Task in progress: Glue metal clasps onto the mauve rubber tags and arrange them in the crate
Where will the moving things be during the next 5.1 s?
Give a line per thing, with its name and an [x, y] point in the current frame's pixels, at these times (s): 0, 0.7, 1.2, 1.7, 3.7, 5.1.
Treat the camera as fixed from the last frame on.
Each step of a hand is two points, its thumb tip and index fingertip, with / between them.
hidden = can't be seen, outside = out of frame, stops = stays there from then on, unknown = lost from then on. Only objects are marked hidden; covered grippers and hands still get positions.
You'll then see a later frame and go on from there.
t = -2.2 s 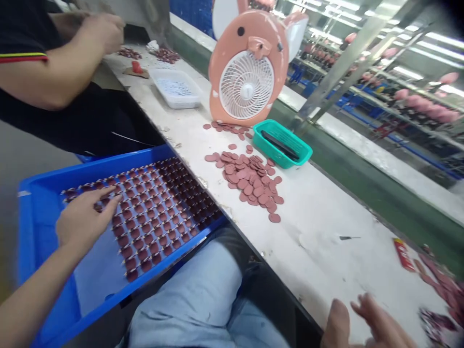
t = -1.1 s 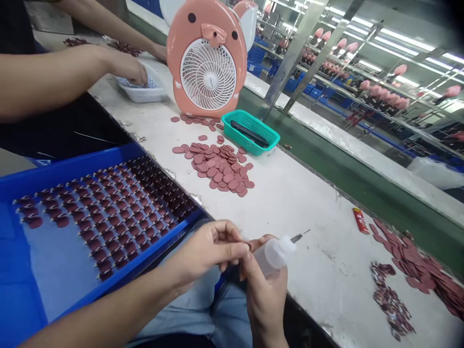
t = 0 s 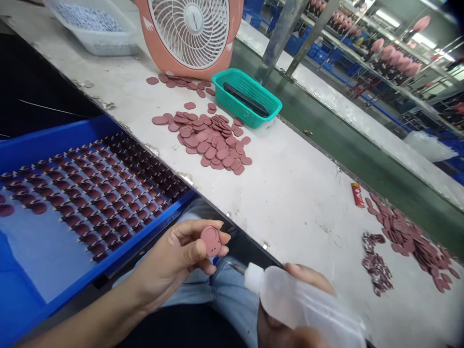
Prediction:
translucent glue bottle with needle tip: [304, 304] [293, 297] [290, 294] [299, 292] [279, 183] [279, 183]
mauve oval rubber tag: [210, 241] [210, 243] [208, 242] [209, 241] hidden [186, 284]
right hand: [316, 322]/[283, 264] [282, 309]/[272, 268] [278, 304]/[271, 263] [267, 305]/[275, 256] unknown

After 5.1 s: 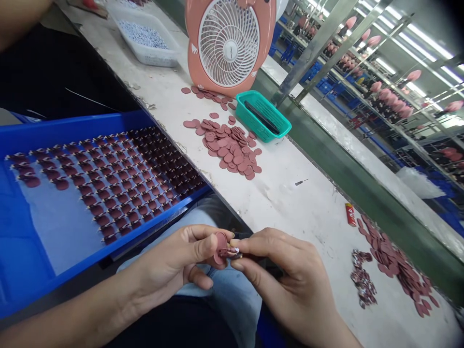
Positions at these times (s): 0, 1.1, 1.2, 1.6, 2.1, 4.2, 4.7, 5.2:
mauve oval rubber tag: [220, 248] [218, 257] [218, 253] [217, 246] [214, 242] [5, 180] [25, 190] [36, 190]
small shiny metal clasp: [231, 252] [223, 284] [225, 279] [225, 251] [219, 247] outside hidden hidden
left hand: [224, 238]/[231, 242] [220, 262]/[228, 249] [220, 255]/[227, 244] [219, 231]/[229, 239] [215, 231]/[220, 235] [26, 167]/[29, 184] [43, 173]/[16, 189] [103, 154]/[98, 158]

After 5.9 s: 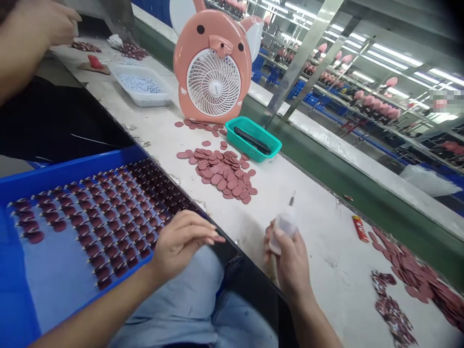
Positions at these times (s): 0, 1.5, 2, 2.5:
translucent glue bottle with needle tip: [283, 232] hidden hidden [287, 330]
mauve oval rubber tag: [218, 238] [211, 279] stops
left hand: [214, 237]/[217, 236] [219, 288]/[218, 263] [214, 289]/[217, 264] [210, 279]/[217, 262]

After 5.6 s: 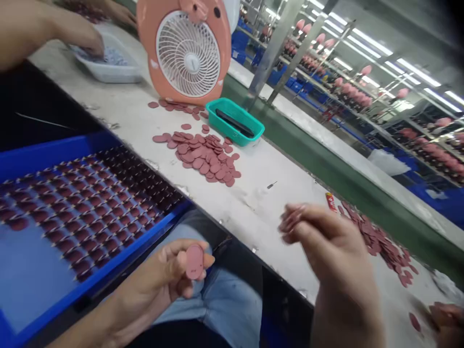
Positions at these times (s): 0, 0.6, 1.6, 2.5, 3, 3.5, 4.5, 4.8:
mauve oval rubber tag: [194, 261] [190, 277] [189, 275] [171, 280] [174, 268] [184, 271] stops
small shiny metal clasp: [290, 221] [203, 271] [199, 278] [182, 309] [183, 293] [190, 279] [186, 275] [186, 272]
left hand: [191, 253]/[204, 246] [192, 266]/[205, 268] [191, 263]/[201, 267] [175, 288]/[190, 275] [179, 271]/[189, 261] [188, 263]/[194, 266] [189, 266]/[195, 272] [187, 264]/[193, 270]
right hand: [290, 220]/[288, 209] [201, 284]/[203, 273] [201, 283]/[197, 278] [197, 307]/[180, 304] [195, 291]/[184, 285] [193, 281]/[185, 280] [189, 279]/[185, 280] [189, 276]/[185, 279]

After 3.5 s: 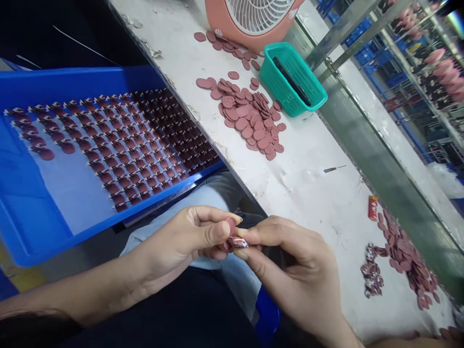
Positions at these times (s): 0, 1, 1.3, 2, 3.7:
mauve oval rubber tag: [230, 232] [229, 249] [230, 244] [211, 183] hidden
small shiny metal clasp: [238, 243] [236, 253] [237, 248] [211, 193] hidden
left hand: [239, 226]/[237, 229] [239, 229]/[237, 235] [239, 227]/[234, 233] [209, 196]/[203, 198] [72, 144]/[63, 145]
right hand: [238, 245]/[236, 242] [237, 242]/[233, 242] [237, 239]/[234, 241] [230, 204]/[225, 192] [262, 203]/[263, 198]

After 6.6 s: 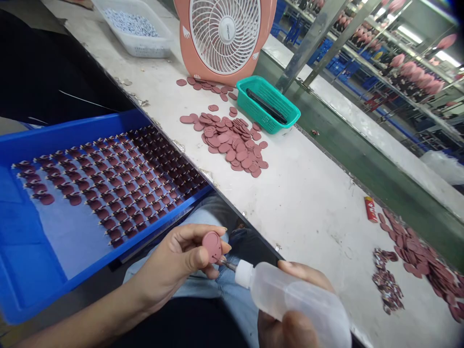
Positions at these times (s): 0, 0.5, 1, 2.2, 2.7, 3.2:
translucent glue bottle with needle tip: [297, 300] [295, 291] [298, 290] [295, 177] stops
mauve oval rubber tag: [212, 246] [211, 243] [210, 242] hidden hidden [228, 223]
small shiny metal clasp: hidden hidden hidden hidden [363, 169] [390, 159]
left hand: [213, 252]/[221, 232] [214, 248]/[219, 231] [218, 244]/[219, 228] unknown
right hand: [284, 312]/[279, 270] [287, 304]/[278, 265] [291, 298]/[282, 261] [283, 180]/[290, 171] [372, 150]/[372, 151] [384, 155]/[382, 153]

